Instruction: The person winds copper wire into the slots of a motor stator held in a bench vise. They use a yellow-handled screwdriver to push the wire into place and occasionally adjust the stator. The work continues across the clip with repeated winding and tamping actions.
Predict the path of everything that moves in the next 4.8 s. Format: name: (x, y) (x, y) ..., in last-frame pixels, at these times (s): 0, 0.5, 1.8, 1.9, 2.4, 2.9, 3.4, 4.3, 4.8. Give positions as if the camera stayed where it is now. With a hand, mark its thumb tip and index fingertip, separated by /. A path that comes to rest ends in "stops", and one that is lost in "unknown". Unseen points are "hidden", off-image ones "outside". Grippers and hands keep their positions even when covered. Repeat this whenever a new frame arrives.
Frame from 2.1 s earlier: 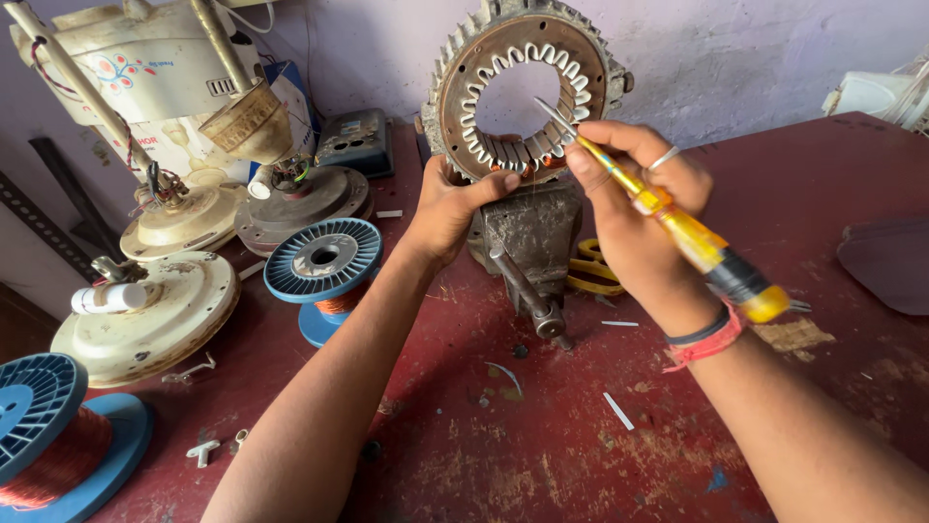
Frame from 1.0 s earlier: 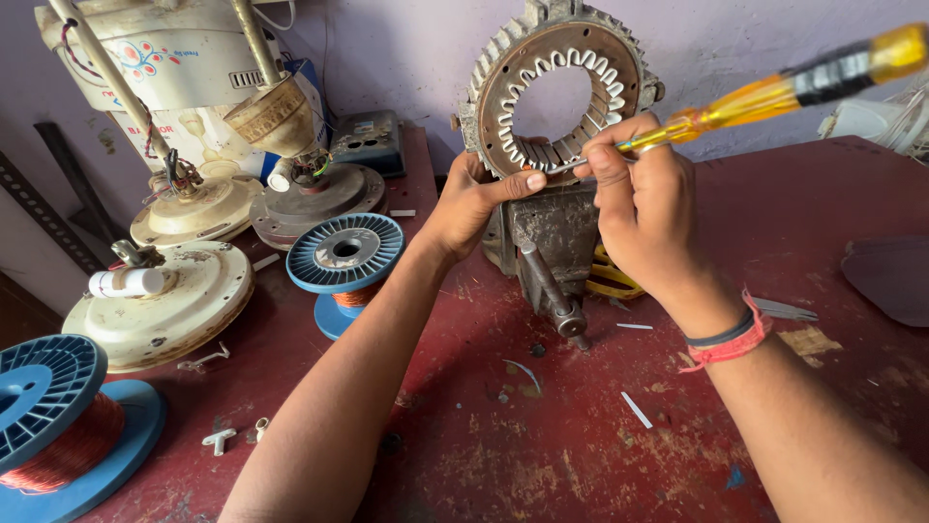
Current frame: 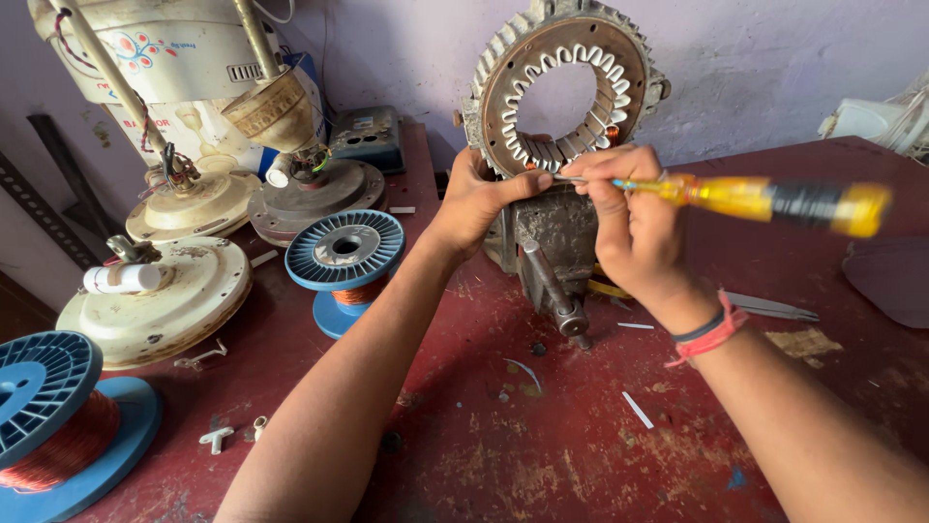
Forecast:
yellow-handled screwdriver: (714, 193) (740, 134) (739, 169) (748, 175) (731, 104) (736, 203) (717, 122) (733, 136) (741, 165)
right hand: (591, 177)/(592, 175) (625, 147)/(617, 145) (614, 161)/(624, 166) (617, 164)/(628, 172) (609, 134)/(611, 134) (616, 174)/(624, 169) (596, 149)/(600, 146) (607, 151)/(611, 150) (607, 160)/(613, 152)

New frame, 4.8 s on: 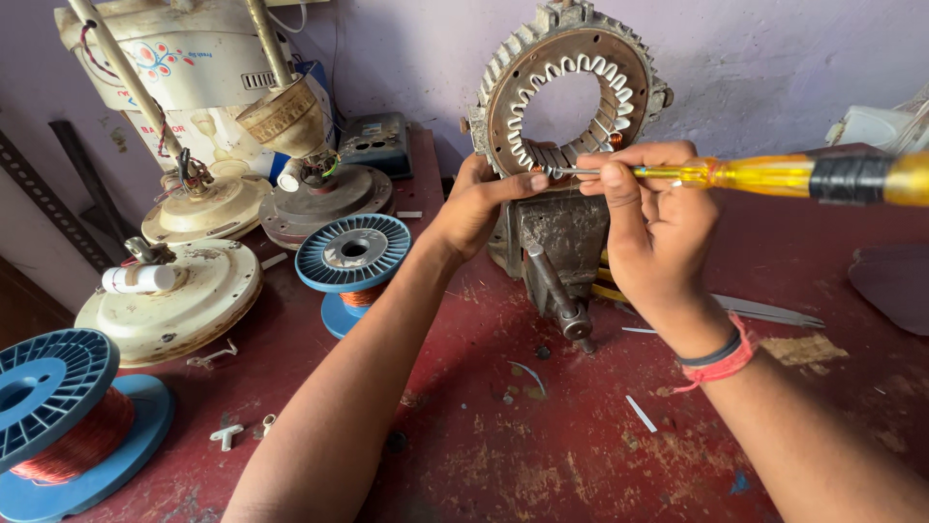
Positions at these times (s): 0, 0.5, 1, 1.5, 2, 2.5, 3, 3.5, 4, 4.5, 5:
yellow-handled screwdriver: (740, 174) (726, 187) (773, 195) (725, 214) (696, 181) (674, 113) (675, 112) (661, 121) (741, 197) (748, 208) (753, 191)
left hand: (538, 181)/(538, 153) (529, 162)/(548, 154) (549, 179)/(542, 153) (556, 183)/(553, 154) stops
right hand: (609, 168)/(615, 160) (605, 176)/(609, 170) (641, 169)/(649, 167) (614, 184)/(620, 173) (596, 173)/(601, 166) (583, 147)/(588, 149) (587, 140)/(594, 147) (584, 150)/(586, 151) (620, 180)/(631, 183) (632, 185)/(643, 175) (634, 175)/(642, 175)

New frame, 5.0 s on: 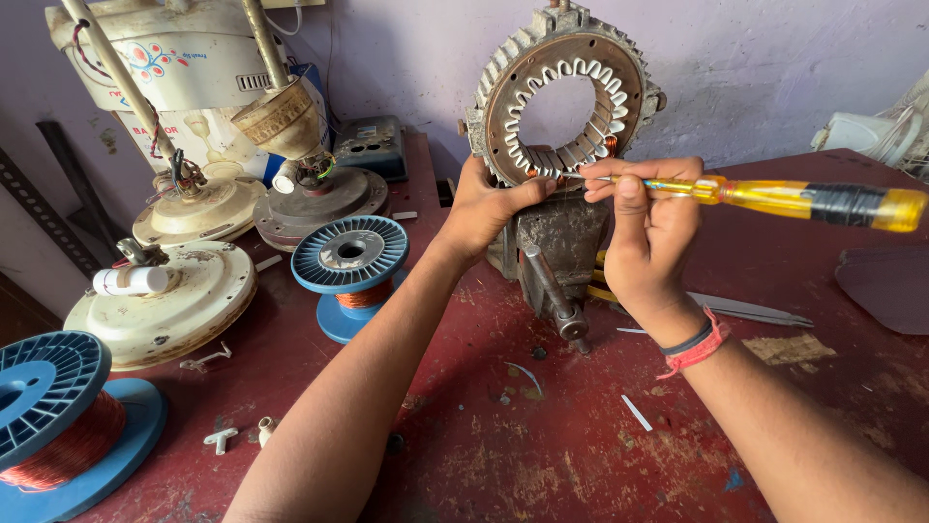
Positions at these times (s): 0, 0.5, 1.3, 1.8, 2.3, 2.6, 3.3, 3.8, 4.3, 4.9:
yellow-handled screwdriver: (740, 193) (744, 194) (666, 256) (620, 263) (625, 251) (706, 271) (676, 188) (641, 231) (635, 238) hidden
thin copper wire strand: hidden hidden hidden hidden hidden hidden (504, 292) (502, 293) (501, 294) (558, 251)
left hand: (549, 187)/(543, 157) (549, 185)/(543, 159) (548, 185)/(539, 157) (547, 186)/(537, 154) (548, 187)/(542, 162) (544, 187)/(536, 149) (459, 72)/(453, 57) (521, 225)/(585, 215) (511, 243)/(578, 238) (547, 246)/(569, 242)
right hand: (626, 178)/(633, 177) (620, 175)/(631, 180) (592, 202)/(605, 196) (571, 195)/(579, 195) (571, 187)/(585, 191) (656, 182)/(660, 192) (667, 201)/(674, 213) (641, 244)/(650, 262) (634, 252)/(645, 249) (606, 198)/(607, 206)

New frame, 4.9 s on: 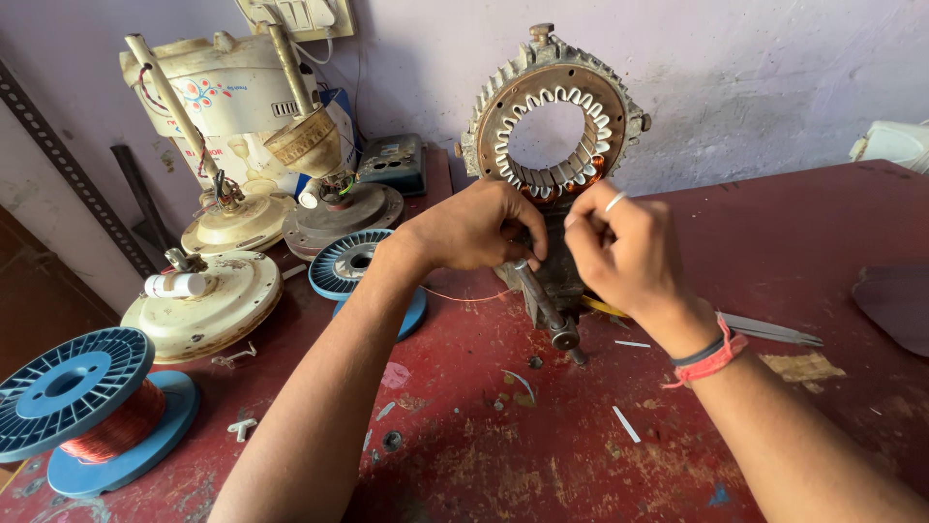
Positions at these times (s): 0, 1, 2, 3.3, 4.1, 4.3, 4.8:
thin copper wire strand: (534, 264) (550, 260) (538, 202) (542, 158) (526, 164) (526, 165) (544, 183)
left hand: (525, 260)/(545, 256) (530, 253)/(529, 248) (530, 212)/(509, 194) (423, 102)/(472, 123) (431, 109)/(512, 133) (433, 109)/(511, 136) (435, 119)/(513, 138)
right hand: (577, 215)/(579, 223) (602, 229)/(590, 243) (589, 223)/(544, 178) (512, 226)/(553, 175) (506, 212)/(525, 162) (504, 214)/(523, 163) (536, 213)/(541, 181)

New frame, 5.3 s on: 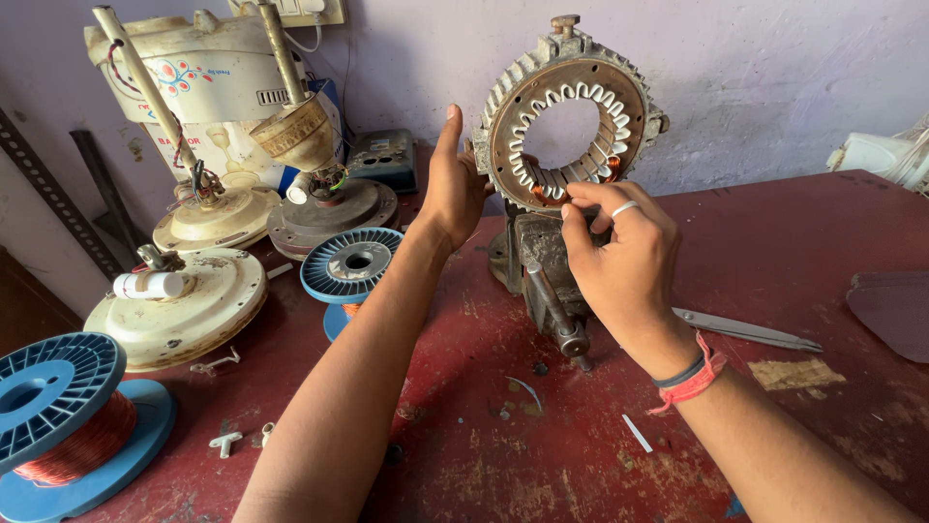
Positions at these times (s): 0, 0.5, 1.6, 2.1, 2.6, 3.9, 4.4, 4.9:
thin copper wire strand: (566, 199) (562, 207) (550, 231) (552, 232) (559, 230) (561, 223) (554, 219) (561, 215)
left hand: (452, 110)/(524, 141) (465, 115)/(521, 129) (492, 170)/(514, 146) (476, 179)/(508, 159) (552, 195)/(535, 155) (557, 208)/(540, 159) (554, 199)/(546, 167) (552, 198)/(536, 159)
right hand: (570, 208)/(573, 188) (572, 213)/(569, 200) (576, 231)/(567, 239) (579, 238)/(573, 242) (577, 235)/(578, 236) (573, 233)/(572, 223) (559, 239)/(558, 226) (579, 220)/(574, 212)

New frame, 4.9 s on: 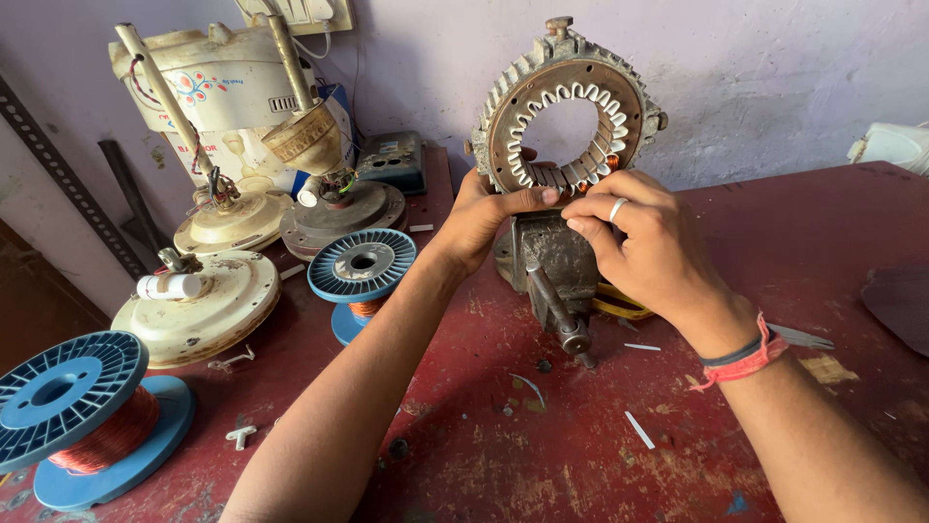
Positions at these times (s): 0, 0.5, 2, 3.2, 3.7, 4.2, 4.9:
small blue spool of copper wire: (364, 283) (364, 283) (364, 283) (364, 283) (373, 289) (393, 311) (354, 294)
thin copper wire strand: (559, 212) (554, 207) (561, 198) (546, 232) (474, 289) (472, 299) (470, 313)
left hand: (549, 195)/(536, 156) (549, 194)/(539, 156) (551, 205)/(544, 165) (420, 291)/(400, 249) (394, 294)/(382, 241) (365, 254)/(381, 237) (319, 248)/(330, 216)
right hand: (576, 218)/(570, 209) (569, 220)/(559, 208) (579, 209)/(566, 183) (584, 241)/(563, 231) (492, 313)/(476, 304) (445, 375)/(435, 270) (481, 322)/(485, 340)

